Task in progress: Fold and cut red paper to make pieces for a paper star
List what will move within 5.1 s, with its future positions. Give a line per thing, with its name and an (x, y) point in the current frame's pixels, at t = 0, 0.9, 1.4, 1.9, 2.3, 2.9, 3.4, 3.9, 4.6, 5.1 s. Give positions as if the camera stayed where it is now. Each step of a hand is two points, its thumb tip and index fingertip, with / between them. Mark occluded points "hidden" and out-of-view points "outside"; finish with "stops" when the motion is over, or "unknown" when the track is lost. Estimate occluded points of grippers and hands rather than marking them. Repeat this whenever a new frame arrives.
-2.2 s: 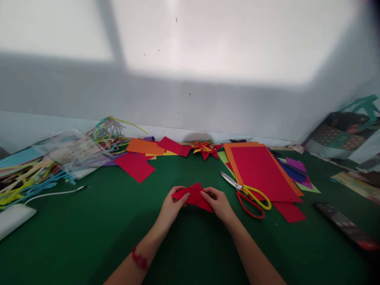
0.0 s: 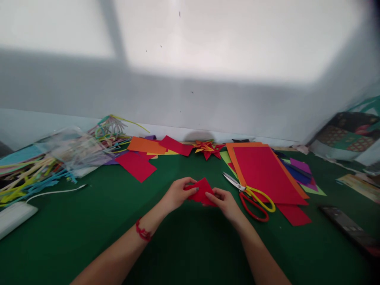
left hand: (199, 188)/(199, 186) (199, 200)/(199, 196) (200, 201)/(200, 194) (199, 198)/(199, 195) (199, 188)/(197, 183) (204, 193)/(204, 186) (205, 194)/(206, 200) (204, 195)/(199, 208) (200, 191)/(197, 204) (200, 190)/(197, 204)
right hand: (208, 194)/(206, 196) (206, 195)/(206, 202) (206, 194)/(207, 198) (205, 196)/(204, 195) (211, 189)/(211, 188) (208, 192)/(207, 190) (210, 189)/(209, 193) (207, 192)/(208, 197) (207, 192)/(205, 197) (207, 193)/(205, 196)

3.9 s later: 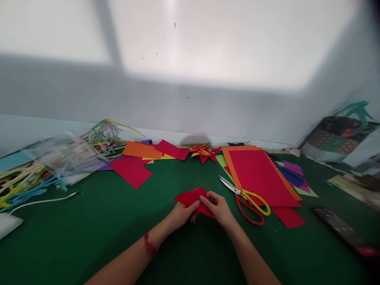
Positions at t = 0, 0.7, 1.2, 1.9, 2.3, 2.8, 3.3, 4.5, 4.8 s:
left hand: (200, 200)/(196, 214) (196, 196)/(194, 209) (196, 195)/(193, 209) (196, 194)/(194, 210) (194, 193)/(195, 209) (203, 200)/(201, 208) (202, 199)/(200, 207) (199, 199)/(201, 202) (200, 201)/(201, 205)
right hand: (203, 197)/(205, 202) (203, 197)/(201, 202) (203, 198)/(201, 201) (203, 198)/(203, 203) (203, 197)/(203, 202) (206, 195)/(207, 200) (206, 194)/(206, 199) (204, 198)/(200, 193) (203, 197)/(199, 193)

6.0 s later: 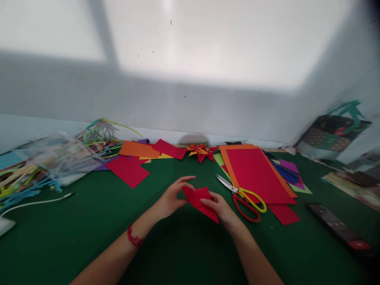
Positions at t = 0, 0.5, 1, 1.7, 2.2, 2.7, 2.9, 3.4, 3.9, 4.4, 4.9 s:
folded red paper: (200, 201) (201, 212) (198, 216) (200, 216) (201, 211) stops
left hand: (193, 200)/(196, 192) (193, 217)/(197, 211) (192, 230)/(198, 221) (190, 232)/(195, 223) (198, 216)/(196, 206) (198, 200)/(195, 202) (199, 197)/(196, 199) (197, 196)/(195, 199) (196, 196)/(194, 200) (196, 197)/(194, 200) (198, 195)/(195, 193)
right hand: (202, 199)/(197, 194) (203, 212)/(196, 205) (199, 218)/(192, 211) (201, 221)/(193, 213) (200, 213)/(195, 206) (200, 209)/(195, 202) (200, 209)/(195, 202) (199, 209)/(195, 204) (197, 209)/(192, 204) (200, 199)/(198, 204) (202, 193)/(201, 200)

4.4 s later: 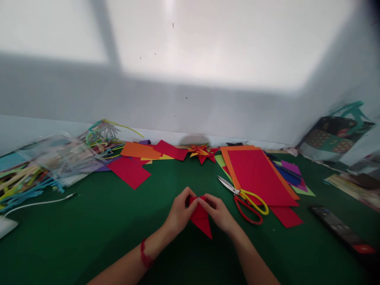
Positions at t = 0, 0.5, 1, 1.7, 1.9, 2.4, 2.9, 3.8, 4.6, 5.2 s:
folded red paper: (201, 215) (201, 213) (205, 207) (204, 209) (203, 207) (200, 193) stops
left hand: (198, 198)/(196, 202) (199, 197)/(196, 194) (203, 200)/(201, 206) (202, 202)/(203, 202) (199, 198)/(201, 202) (198, 195)/(193, 186) (194, 191)/(195, 188) (194, 200)/(199, 197) (196, 197)/(195, 195) (196, 201)/(198, 193)
right hand: (202, 200)/(200, 206) (204, 195)/(202, 202) (211, 190)/(209, 199) (208, 192)/(206, 200) (208, 192)/(206, 200) (203, 195)/(204, 189) (203, 196)/(205, 189) (202, 209)/(205, 178) (209, 194)/(199, 189) (210, 191)/(200, 188)

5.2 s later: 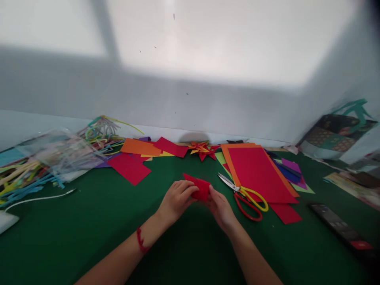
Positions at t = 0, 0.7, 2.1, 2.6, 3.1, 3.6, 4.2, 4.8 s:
folded red paper: (199, 188) (195, 186) (201, 190) (202, 190) (203, 193) (203, 196) (198, 188) (198, 189)
left hand: (196, 197)/(199, 190) (190, 189)/(191, 188) (198, 191)/(195, 191) (199, 193)/(200, 196) (201, 195)/(201, 198) (200, 193)/(200, 196) (191, 183)/(192, 180) (195, 190)/(194, 189)
right hand: (211, 187)/(200, 185) (204, 195)/(201, 180) (205, 193)/(203, 186) (207, 192)/(203, 186) (208, 194)/(203, 187) (208, 195)/(202, 190) (208, 192)/(207, 195) (210, 189)/(207, 183)

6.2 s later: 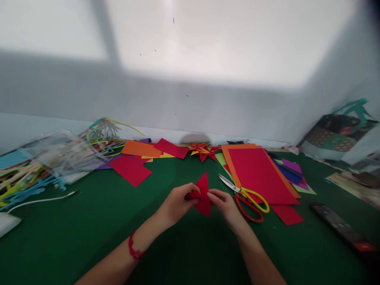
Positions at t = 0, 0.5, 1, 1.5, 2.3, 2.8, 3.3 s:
folded red paper: (202, 196) (203, 198) (207, 193) (203, 189) (198, 189) (194, 197) (194, 199)
left hand: (198, 200)/(201, 197) (198, 201)/(204, 199) (200, 200)/(203, 203) (196, 191)/(197, 189) (193, 188)/(194, 185) (192, 191)/(198, 189) (195, 192)/(197, 194)
right hand: (209, 195)/(205, 194) (208, 196)/(205, 197) (208, 195)/(206, 193) (209, 194)/(207, 190) (205, 196)/(203, 192) (202, 196)/(200, 190) (201, 198)/(201, 195)

